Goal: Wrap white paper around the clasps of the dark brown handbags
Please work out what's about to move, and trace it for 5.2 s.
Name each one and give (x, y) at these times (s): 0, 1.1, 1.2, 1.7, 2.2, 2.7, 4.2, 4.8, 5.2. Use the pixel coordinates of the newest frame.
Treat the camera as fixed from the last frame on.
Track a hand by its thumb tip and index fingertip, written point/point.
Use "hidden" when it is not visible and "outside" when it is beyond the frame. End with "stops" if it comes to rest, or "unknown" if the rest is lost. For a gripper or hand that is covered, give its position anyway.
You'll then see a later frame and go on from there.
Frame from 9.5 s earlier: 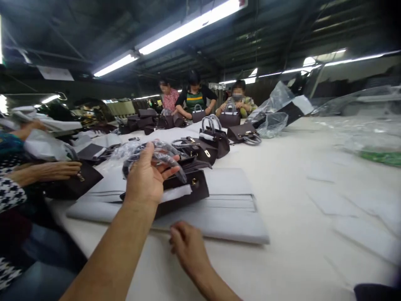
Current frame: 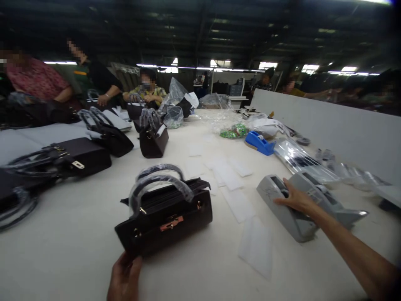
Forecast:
dark brown handbag with gold clasp: (166, 222) (169, 222) (169, 222) (169, 222) (169, 218) (171, 216) (173, 212) (171, 213) (171, 209)
small white paper sheet: (256, 245) (204, 292) (190, 291) (170, 246) (179, 258) (186, 254) (167, 280) (173, 274) (187, 257)
left hand: (140, 255)/(132, 249) (201, 296)/(198, 290) (184, 293)/(181, 300) (153, 257)/(155, 253) (166, 243)/(168, 224) (174, 235)/(173, 223) (165, 231)/(172, 226) (165, 233)/(170, 227) (171, 228)/(167, 232)

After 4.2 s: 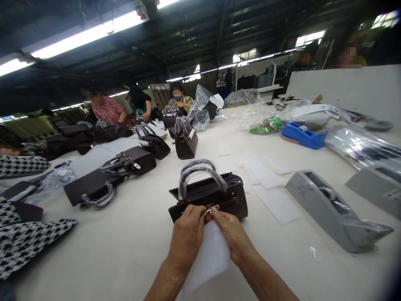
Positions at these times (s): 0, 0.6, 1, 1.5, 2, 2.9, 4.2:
small white paper sheet: (209, 253) (214, 249) (224, 239) (237, 251) (221, 250) (215, 213) (216, 209)
left hand: (203, 215)/(209, 212) (203, 216)/(207, 213) (208, 213)/(205, 217) (215, 227)/(213, 210) (202, 225)/(207, 221) (209, 212)/(207, 210) (209, 205)/(207, 208)
right hand: (213, 208)/(210, 221) (215, 215)/(215, 216) (220, 206)/(218, 207) (228, 223)/(226, 225) (228, 222)/(221, 204) (220, 205)/(213, 201) (222, 204)/(219, 181)

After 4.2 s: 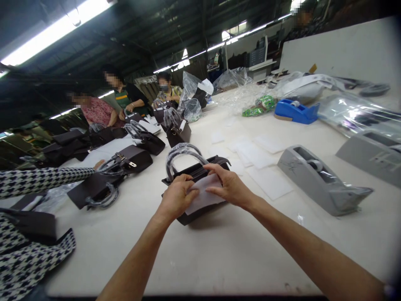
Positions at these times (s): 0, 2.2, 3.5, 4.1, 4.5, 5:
left hand: (197, 191)/(197, 194) (200, 202)/(200, 196) (196, 189)/(195, 188) (198, 191)/(197, 189) (198, 192)/(198, 191) (198, 197)/(199, 192)
right hand: (209, 189)/(203, 168) (209, 200)/(200, 198) (224, 195)/(216, 196) (229, 189)/(218, 188) (211, 193)/(217, 193) (205, 191)/(214, 193)

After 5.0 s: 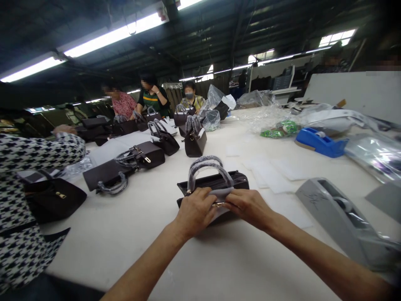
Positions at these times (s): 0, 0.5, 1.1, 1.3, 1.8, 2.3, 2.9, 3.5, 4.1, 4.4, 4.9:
left hand: (215, 207)/(216, 203) (212, 201)/(213, 199) (212, 199)/(213, 196) (212, 202)/(212, 198) (213, 201)/(215, 199) (217, 204)/(216, 200) (216, 204)/(219, 200) (212, 205)/(218, 199) (212, 206)/(216, 192) stops
right hand: (224, 203)/(231, 207) (218, 224)/(218, 230) (200, 232)/(203, 232) (197, 246)/(193, 239) (221, 210)/(216, 205) (222, 206)/(220, 203) (225, 205)/(225, 206) (218, 208)/(216, 207) (224, 206)/(216, 216) (220, 204)/(217, 213) (230, 208)/(230, 209)

